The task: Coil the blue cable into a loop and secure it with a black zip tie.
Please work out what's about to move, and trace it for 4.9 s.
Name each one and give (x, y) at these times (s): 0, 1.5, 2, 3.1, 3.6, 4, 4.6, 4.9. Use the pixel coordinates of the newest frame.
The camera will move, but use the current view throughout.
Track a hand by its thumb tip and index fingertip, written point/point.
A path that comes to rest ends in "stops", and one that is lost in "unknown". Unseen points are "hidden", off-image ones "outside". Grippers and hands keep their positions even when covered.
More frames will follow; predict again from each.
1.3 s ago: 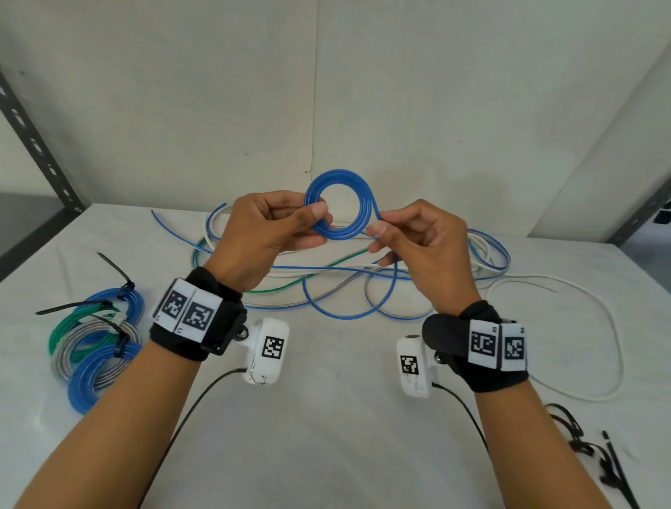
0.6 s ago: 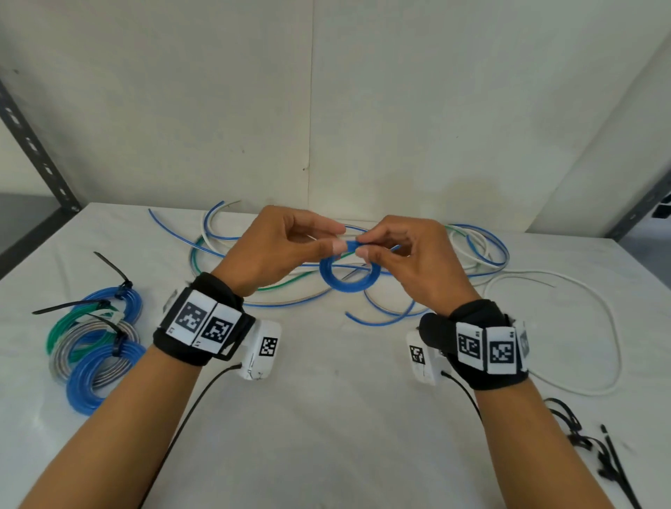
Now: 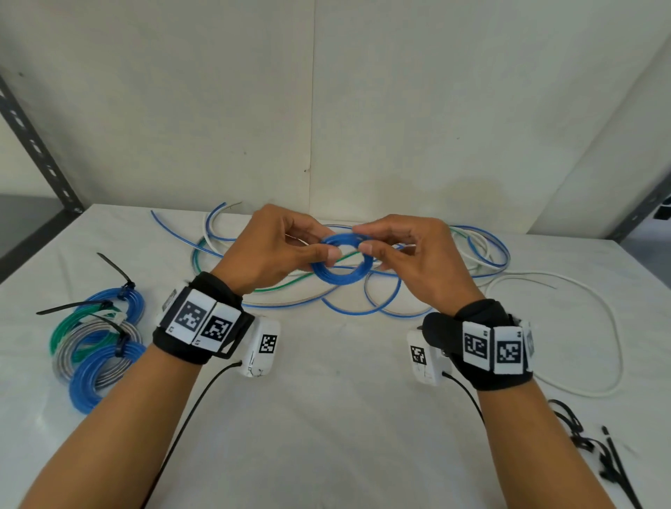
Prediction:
blue cable coil with grey underside: (342, 259) (333, 191) (342, 212) (331, 262) (335, 264) (331, 266) (315, 231) (318, 216)
left hand: (335, 252)/(334, 243) (311, 189)/(318, 185) (330, 208)/(328, 192) (329, 258)/(333, 250) (327, 261)/(337, 250) (328, 266)/(332, 255) (307, 218)/(307, 212) (297, 201)/(302, 202)
right hand: (363, 242)/(357, 231) (362, 214)/(374, 222) (371, 218)/(383, 221) (348, 249)/(347, 248) (334, 261)/(338, 260) (335, 262)/(335, 264) (366, 228)/(367, 212) (361, 226)/(364, 217)

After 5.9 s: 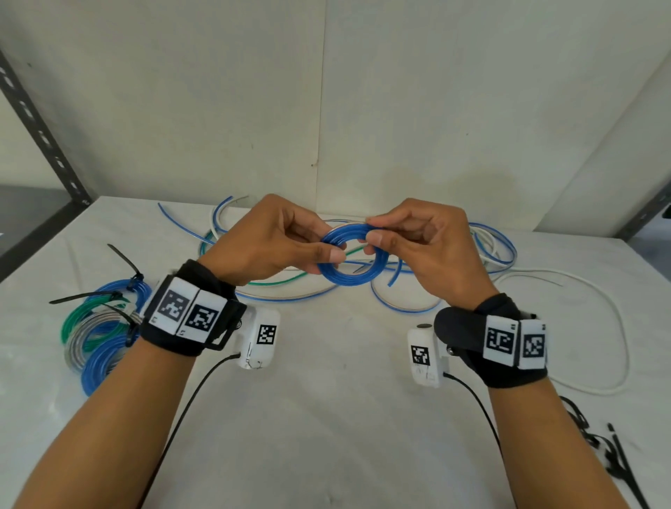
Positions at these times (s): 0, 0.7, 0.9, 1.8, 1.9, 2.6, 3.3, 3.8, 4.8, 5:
blue cable coil with grey underside: (353, 254) (345, 253) (335, 235) (349, 224) (351, 218) (346, 232) (354, 277) (449, 300) (467, 373) (466, 364)
black zip tie: hidden hidden hidden hidden hidden hidden hidden hidden (535, 378) (552, 366)
left hand: (337, 256)/(338, 246) (338, 246)/(338, 233) (321, 223)/(321, 212) (334, 236)/(336, 216) (334, 233)/(336, 213) (321, 213)/(327, 208) (360, 226)/(363, 253) (448, 257)/(444, 264) (484, 335)/(483, 346) (481, 323)/(480, 337)
right hand: (371, 237)/(371, 225) (362, 237)/(359, 226) (379, 223)/(378, 211) (376, 217)/(377, 197) (380, 212)/(383, 196) (367, 228)/(373, 208) (370, 263)/(366, 247) (480, 266)/(476, 269) (566, 376)/(555, 372) (575, 357)/(567, 357)

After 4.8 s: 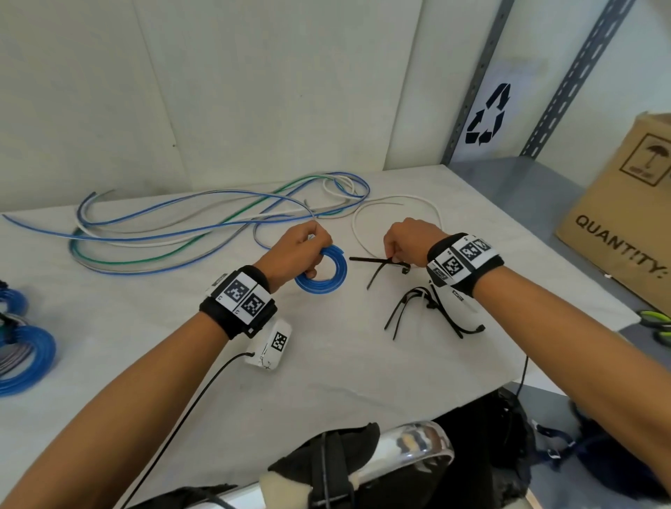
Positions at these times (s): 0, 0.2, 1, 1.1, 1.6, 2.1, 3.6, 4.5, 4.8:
blue cable coil with grey underside: (321, 269) (318, 262) (210, 214) (207, 214) (206, 221) (191, 204) (191, 192) (232, 221) (236, 222)
black zip tie: (382, 267) (387, 254) (225, 172) (199, 175) (193, 173) (200, 177) (205, 169) (251, 183) (254, 181)
left hand: (326, 239)/(325, 246) (322, 231)/(320, 239) (190, 193)/(187, 199) (187, 191)/(188, 196) (190, 192)/(202, 196) (177, 172)/(194, 178) (199, 173)/(211, 180) (221, 185)/(228, 213) (224, 185)/(250, 199)
right hand: (398, 258)/(392, 258) (398, 243)/(393, 244) (227, 202)/(230, 200) (205, 210)/(207, 206) (199, 202)/(199, 197) (197, 171)/(184, 181) (214, 174)/(212, 198) (267, 153)/(262, 152) (267, 148)/(262, 153)

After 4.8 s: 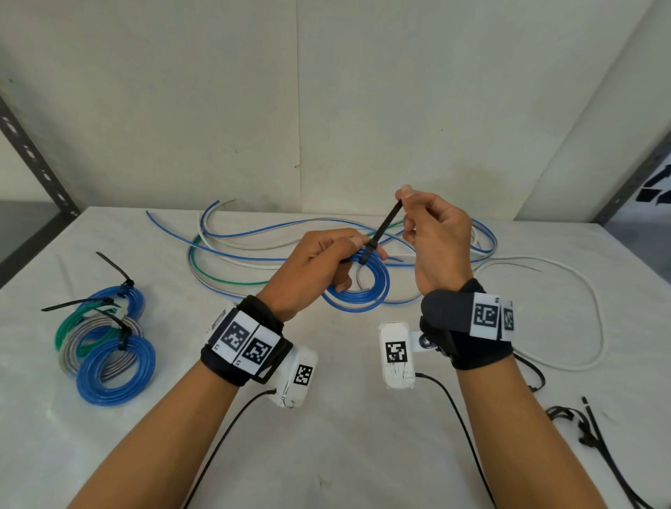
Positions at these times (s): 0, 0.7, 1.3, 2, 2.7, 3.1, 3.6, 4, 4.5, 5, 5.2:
blue cable coil with grey underside: (356, 279) (364, 289) (314, 240) (343, 203) (343, 221) (330, 231) (337, 254) (341, 258) (341, 262) (352, 269) (328, 258)
black zip tie: (382, 230) (386, 236) (304, 213) (346, 173) (358, 195) (361, 219) (363, 243) (346, 233) (377, 200) (380, 214) (355, 218)
left hand: (353, 235)/(377, 254) (377, 253)/(385, 273) (301, 193)/(326, 208) (321, 210)/(327, 202) (318, 225)/(323, 212) (314, 225)/(324, 223) (343, 246)/(344, 227) (332, 238)/(342, 226) (349, 225)/(361, 224) (359, 234)/(370, 234) (337, 226)/(347, 223)
right hand: (406, 195)/(399, 199) (397, 213)/(393, 216) (333, 238)/(331, 229) (366, 211)/(364, 203) (385, 190)/(374, 176) (367, 217)/(359, 209) (361, 217)/(357, 228) (350, 223)/(349, 218) (377, 198)/(365, 210) (382, 204)/(370, 218) (361, 214)/(356, 225)

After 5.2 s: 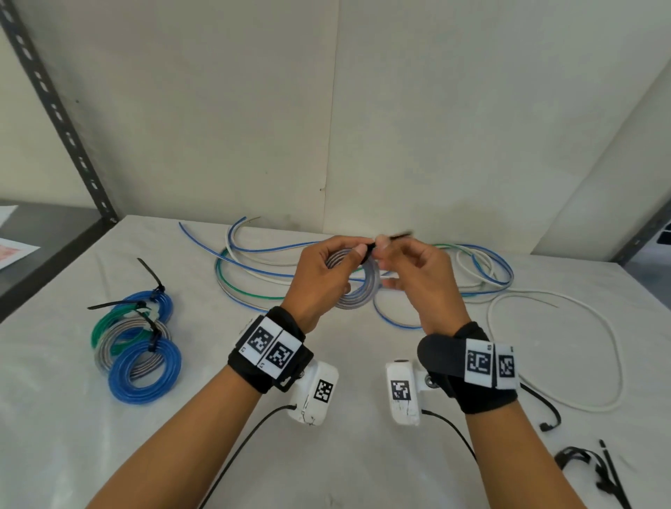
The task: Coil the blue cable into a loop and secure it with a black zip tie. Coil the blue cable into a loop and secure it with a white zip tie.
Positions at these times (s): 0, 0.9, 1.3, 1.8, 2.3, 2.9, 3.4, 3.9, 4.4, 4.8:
blue cable coil with grey underside: (352, 279) (164, 375) stops
black zip tie: (380, 244) (172, 330) (178, 328) stops
long blue cable: hidden (370, 277) (370, 277) (370, 277) (382, 230) (351, 190) (340, 210) (360, 240) (369, 257) (365, 270)
left hand: (361, 249)/(371, 247) (141, 373)/(131, 363) (259, 363)/(251, 364) (359, 332)/(348, 331) (383, 246)/(368, 275) (226, 137)/(230, 181) (270, 177)/(280, 208) (335, 242)/(335, 227) (341, 253)/(341, 244) (348, 275)/(348, 262)
right hand: (385, 240)/(379, 249) (181, 361)/(193, 354) (267, 330)/(274, 315) (446, 312)/(454, 311) (422, 220)/(422, 225) (476, 235)/(471, 238) (402, 223)/(386, 242) (392, 235)/(380, 228) (380, 247)/(366, 242) (361, 254)/(363, 218)

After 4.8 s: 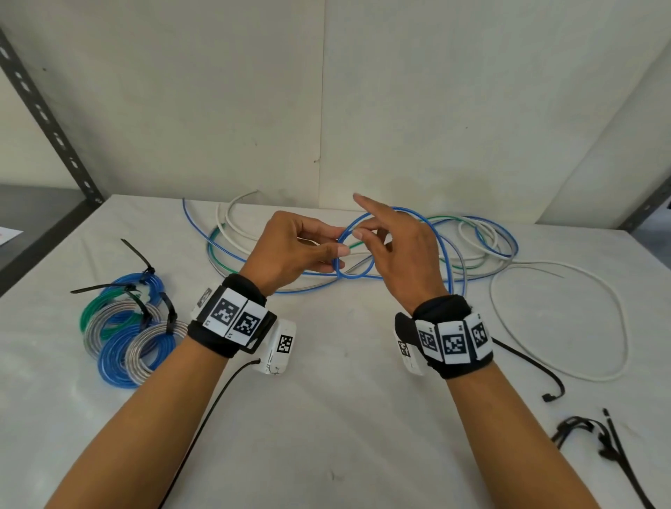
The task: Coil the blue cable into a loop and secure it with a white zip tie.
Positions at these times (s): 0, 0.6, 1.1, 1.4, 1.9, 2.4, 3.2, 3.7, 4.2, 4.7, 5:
long blue cable: (362, 244) (353, 244) (360, 239) (357, 235) (339, 226) (341, 205) (361, 253) (335, 183) (351, 190) (356, 265) (351, 273)
left hand: (344, 250)/(345, 237) (342, 249)/(341, 237) (345, 242)/(345, 227) (340, 238)/(343, 223) (321, 222)/(322, 213) (317, 202)/(319, 192) (348, 246)/(350, 243) (315, 189)/(323, 191) (337, 203)/(343, 199) (350, 252)/(352, 240) (349, 265)/(348, 258)
right hand: (358, 227)/(360, 188) (368, 219)/(367, 206) (383, 206)/(385, 207) (376, 213)/(382, 211) (382, 211)/(386, 213) (378, 210)/(374, 215) (373, 237)/(371, 234) (366, 214)/(370, 213) (371, 208)/(377, 206) (366, 248)/(368, 246) (357, 258)/(357, 256)

